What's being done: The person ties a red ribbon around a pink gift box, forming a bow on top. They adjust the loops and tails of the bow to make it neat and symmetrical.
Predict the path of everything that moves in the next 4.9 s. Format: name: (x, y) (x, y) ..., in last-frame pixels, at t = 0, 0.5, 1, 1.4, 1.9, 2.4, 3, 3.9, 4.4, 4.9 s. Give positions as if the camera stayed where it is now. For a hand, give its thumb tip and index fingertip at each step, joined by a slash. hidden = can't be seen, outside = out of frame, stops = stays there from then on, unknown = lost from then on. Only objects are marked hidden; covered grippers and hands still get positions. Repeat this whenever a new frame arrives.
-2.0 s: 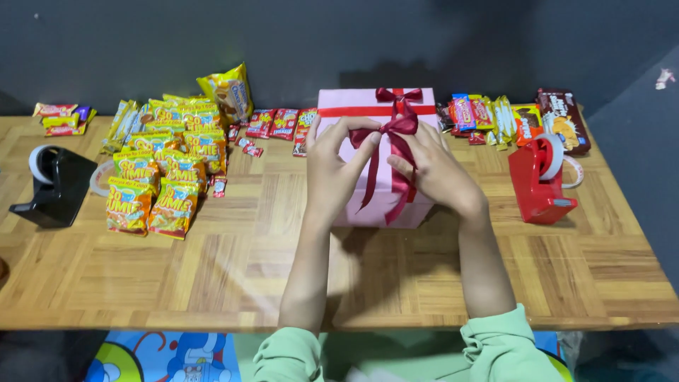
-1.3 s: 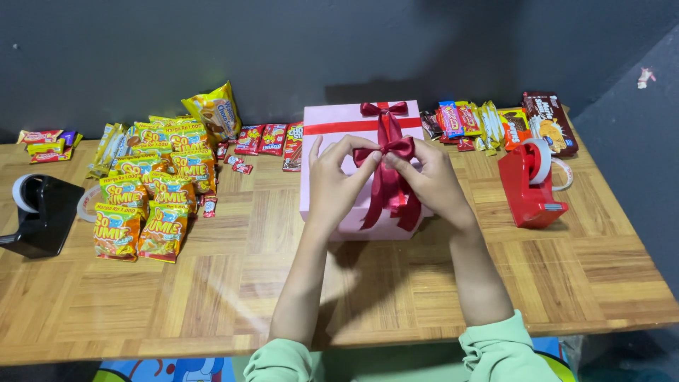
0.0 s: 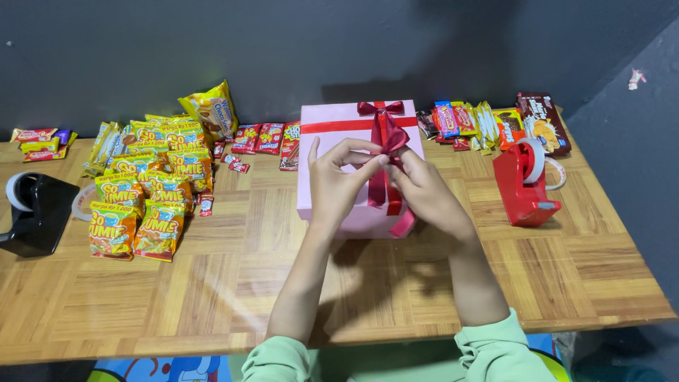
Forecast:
dark red satin ribbon bow: (388, 153) (386, 155) (386, 159) (390, 156) (396, 155) (397, 165) (400, 182) (380, 170) stops
left hand: (386, 158)/(380, 151) (378, 150)/(379, 144) (381, 170)/(383, 147) (389, 171)/(385, 158) (391, 162)/(389, 158) (390, 170)/(390, 166) (375, 216)/(385, 139) (390, 199)/(368, 122) (383, 185)/(381, 143) (386, 183)/(379, 136)
right hand: (393, 171)/(379, 146) (390, 167)/(379, 146) (381, 169)/(373, 165) (394, 157)/(388, 158) (399, 163)/(398, 181) (397, 170)/(405, 185) (400, 186)/(385, 187) (394, 166)/(386, 178) stops

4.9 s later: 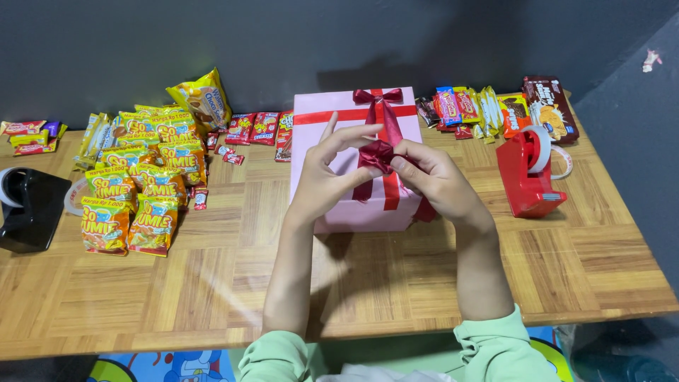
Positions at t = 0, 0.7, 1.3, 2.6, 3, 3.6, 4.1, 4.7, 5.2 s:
dark red satin ribbon bow: (379, 157) (380, 158) (381, 159) (379, 156) (381, 150) (383, 152) (382, 152) (319, 124) (385, 157)
left hand: (390, 173)/(382, 124) (388, 169)/(384, 143) (391, 179)/(384, 142) (382, 162)/(365, 140) (379, 155)/(370, 120) (401, 184)/(387, 117) (383, 167)/(380, 147) (308, 121)/(308, 127) (387, 158)/(380, 147)
right hand: (395, 158)/(385, 170) (387, 156)/(377, 167) (389, 155)/(382, 170) (386, 163)/(392, 184) (389, 156)/(394, 175) (392, 152)/(391, 157) (391, 151)/(390, 163) (491, 112)/(475, 124) (390, 158)/(368, 163)

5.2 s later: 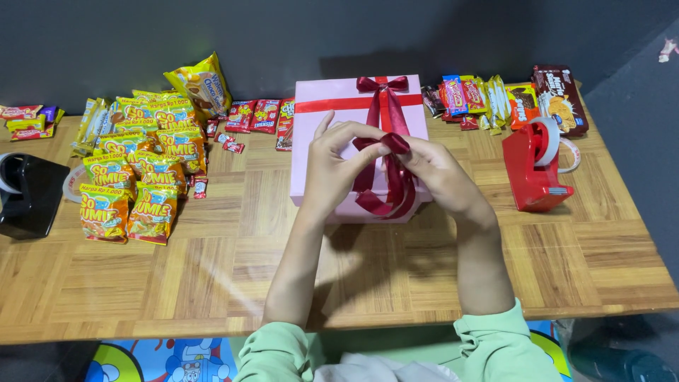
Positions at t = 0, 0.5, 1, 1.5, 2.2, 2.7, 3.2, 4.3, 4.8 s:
dark red satin ribbon bow: (392, 146) (394, 141) (395, 154) (398, 147) (394, 142) (392, 141) (341, 113) (395, 129) (397, 131)
left hand: (393, 147)/(387, 135) (392, 146)/(386, 134) (395, 156)/(391, 142) (397, 153)/(392, 140) (389, 146)/(386, 139) (390, 141)/(387, 127) (320, 110)/(318, 105) (395, 141)/(390, 133) (397, 144)/(392, 136)
right hand: (397, 147)/(373, 152) (393, 146)/(392, 138) (398, 147)/(390, 152) (392, 148)/(393, 153) (398, 160)/(398, 163) (391, 154)/(393, 153) (433, 130)/(425, 133) (392, 138)/(405, 122) (399, 143)/(402, 139)

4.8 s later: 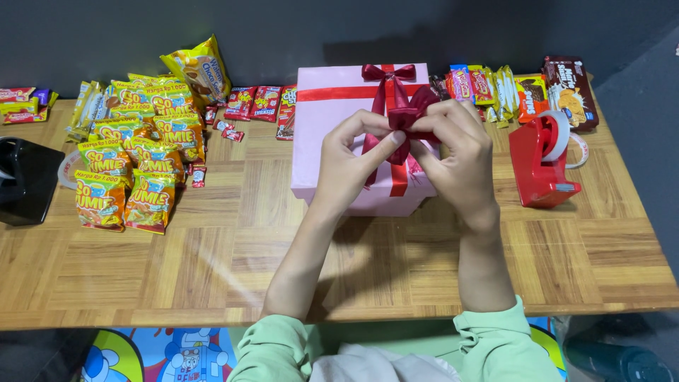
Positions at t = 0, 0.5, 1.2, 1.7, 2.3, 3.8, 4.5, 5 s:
dark red satin ribbon bow: (404, 121) (399, 120) (399, 119) (406, 123) (410, 128) (341, 102) (333, 177) (346, 97)
left hand: (405, 135)/(400, 126) (393, 125)/(391, 117) (391, 123)/(390, 112) (403, 131)/(402, 121) (404, 135)/(401, 128) (326, 100)/(323, 96) (330, 173)/(324, 149) (338, 86)/(339, 85)
right hand: (406, 134)/(410, 129) (393, 146)/(402, 128) (400, 141)/(396, 124) (409, 134)/(403, 130) (400, 137)/(399, 132) (444, 128)/(442, 134) (460, 114)/(446, 108) (438, 121)/(425, 120)

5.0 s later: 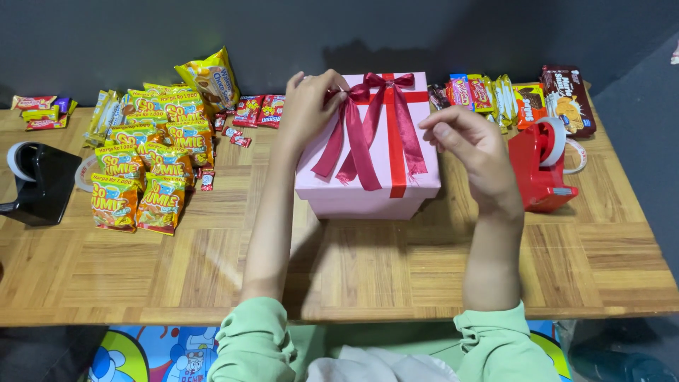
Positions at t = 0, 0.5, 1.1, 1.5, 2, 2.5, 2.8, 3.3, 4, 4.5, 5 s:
dark red satin ribbon bow: (349, 104) (348, 105) (325, 108) (371, 128) (387, 140) (386, 132) (398, 142) (389, 136) (384, 140) stops
left hand: (341, 94)/(343, 93) (341, 95)/(348, 91) (315, 106)/(315, 96) (364, 128)/(361, 114) (381, 158)/(382, 139) (378, 140)/(370, 124) (387, 145)/(382, 130) (385, 145)/(373, 124) (385, 145)/(374, 118) (383, 148)/(372, 123) (382, 147)/(370, 114)
right hand: (436, 126)/(424, 125) (376, 145)/(370, 138) (372, 156)/(370, 154) (377, 144)/(374, 141) (422, 131)/(412, 138) (385, 151)/(385, 148) (390, 144)/(377, 151) (381, 162)/(384, 157) (396, 152)/(385, 163) (377, 164)/(372, 167) (388, 168)/(383, 156)

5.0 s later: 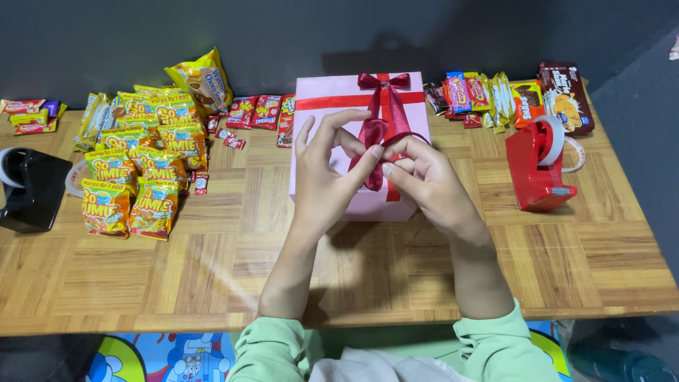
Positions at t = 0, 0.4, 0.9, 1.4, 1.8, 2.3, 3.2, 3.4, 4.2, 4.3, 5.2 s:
dark red satin ribbon bow: (380, 143) (380, 144) (385, 147) (385, 143) (388, 141) (390, 142) (393, 140) (389, 136) (393, 148) (392, 147) (385, 147)
left hand: (381, 150)/(368, 116) (385, 151)/(373, 117) (390, 160)/(379, 125) (383, 152)/(375, 122) (389, 158)/(378, 121) (386, 150)/(358, 94) (382, 155)/(380, 143) (383, 149)/(377, 129) (387, 153)/(378, 124) (388, 154)/(383, 129) (381, 145)/(381, 140)
right hand: (387, 171)/(381, 158) (381, 167)/(377, 156) (385, 168)/(379, 163) (386, 156)/(382, 154) (392, 154)/(384, 151) (394, 151)/(392, 149) (389, 157)/(382, 155) (398, 149)/(384, 152) (390, 165)/(389, 159) (388, 161)/(391, 150) (394, 162)/(400, 154)

